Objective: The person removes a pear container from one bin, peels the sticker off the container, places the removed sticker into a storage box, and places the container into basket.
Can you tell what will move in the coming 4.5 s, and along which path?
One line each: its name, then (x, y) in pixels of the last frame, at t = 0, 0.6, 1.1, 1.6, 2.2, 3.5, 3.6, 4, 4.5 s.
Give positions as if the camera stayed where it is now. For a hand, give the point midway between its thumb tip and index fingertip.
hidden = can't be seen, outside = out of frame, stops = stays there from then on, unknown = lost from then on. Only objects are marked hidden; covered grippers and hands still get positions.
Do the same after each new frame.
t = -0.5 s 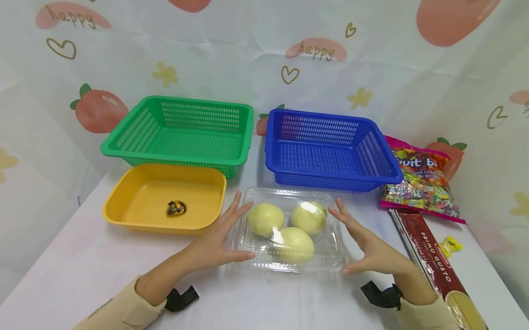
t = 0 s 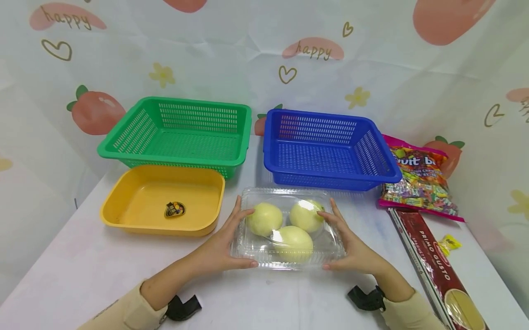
clear plastic container of pears: (288, 229) (288, 228) (287, 229) (287, 229) (286, 227) (271, 193) (267, 188) (247, 157) (219, 123)
left hand: (253, 237) (253, 237) (252, 237) (252, 235) (248, 232) (224, 201) (219, 196) (198, 162) (172, 119)
right hand: (320, 241) (318, 238) (318, 238) (317, 239) (318, 238) (308, 207) (304, 201) (285, 169) (258, 127)

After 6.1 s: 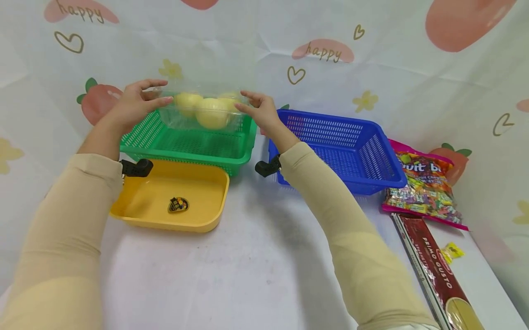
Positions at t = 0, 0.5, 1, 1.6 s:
clear plastic container of pears: (205, 107) (200, 121) (201, 129) (201, 132)
left hand: (164, 86) (166, 96) (168, 108) (168, 121)
right hand: (234, 96) (232, 109) (231, 118) (221, 134)

